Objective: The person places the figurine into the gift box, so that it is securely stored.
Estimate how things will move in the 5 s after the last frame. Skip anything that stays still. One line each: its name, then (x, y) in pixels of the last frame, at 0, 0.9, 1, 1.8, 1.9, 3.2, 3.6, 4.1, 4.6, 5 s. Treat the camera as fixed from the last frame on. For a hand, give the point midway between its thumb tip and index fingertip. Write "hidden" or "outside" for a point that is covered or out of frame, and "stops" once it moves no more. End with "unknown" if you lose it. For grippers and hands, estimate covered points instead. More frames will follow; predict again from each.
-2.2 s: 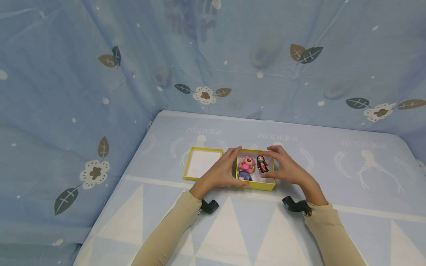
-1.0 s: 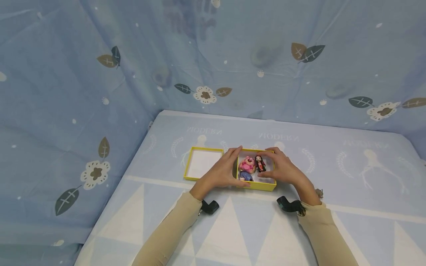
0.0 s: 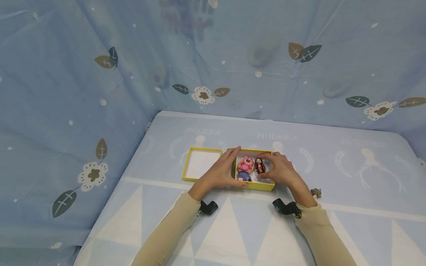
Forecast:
right hand: (256, 167) (255, 168) (256, 168) (257, 167) (257, 167) (276, 167) (275, 172) (276, 169) (280, 166) (289, 168)

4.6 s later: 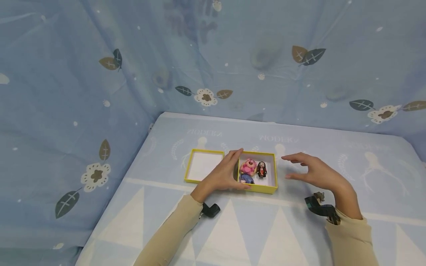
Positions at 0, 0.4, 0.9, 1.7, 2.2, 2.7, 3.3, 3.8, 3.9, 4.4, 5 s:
right hand: (283, 169) (291, 171) (303, 178) (317, 195) (315, 201) (314, 200) (312, 198) (308, 200) (307, 200) (310, 201) (310, 194)

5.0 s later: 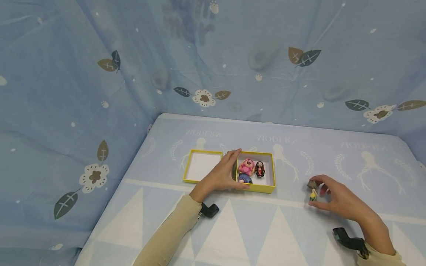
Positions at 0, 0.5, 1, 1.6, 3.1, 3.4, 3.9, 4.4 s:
gray-headed figurine in yellow and green: (313, 191) (311, 190) (307, 189) (297, 179) (261, 173) (259, 175) stops
right hand: (307, 193) (306, 191) (303, 190) (293, 182) (259, 174) (257, 176) stops

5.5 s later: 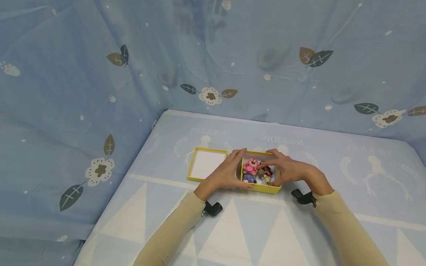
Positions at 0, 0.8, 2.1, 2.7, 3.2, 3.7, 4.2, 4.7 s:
left hand: (248, 168) (248, 168) (248, 167) (224, 159) (206, 156) (198, 159) (197, 162) (197, 164)
right hand: (263, 178) (263, 178) (262, 172) (262, 163) (230, 162) (221, 166) (221, 173) (222, 175)

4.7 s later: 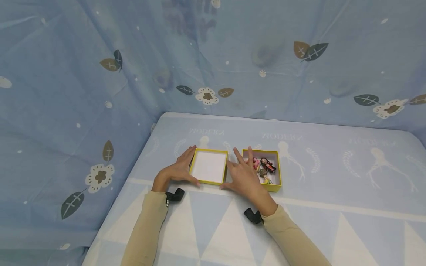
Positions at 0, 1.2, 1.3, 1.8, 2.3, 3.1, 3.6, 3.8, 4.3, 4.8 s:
yellow gift box lid: (209, 166) (209, 164) (209, 164) (211, 158) (220, 155) (257, 152) (258, 151) (259, 150) (264, 146) (268, 142)
left hand: (197, 165) (198, 161) (199, 162) (203, 158) (210, 154) (246, 151) (245, 151) (245, 150) (247, 147) (248, 145)
right hand: (222, 175) (221, 170) (222, 169) (224, 164) (235, 161) (270, 159) (273, 160) (275, 158) (280, 151) (284, 147)

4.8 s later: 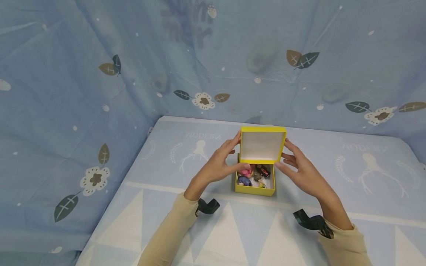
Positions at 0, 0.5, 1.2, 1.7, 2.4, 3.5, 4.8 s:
yellow gift box lid: (262, 146) (264, 144) (262, 148) (262, 149) (260, 159) (257, 165) (256, 172)
left hand: (242, 148) (242, 151) (243, 154) (244, 155) (244, 165) (243, 173) (242, 180)
right hand: (278, 151) (282, 150) (279, 153) (276, 155) (274, 166) (268, 174) (267, 179)

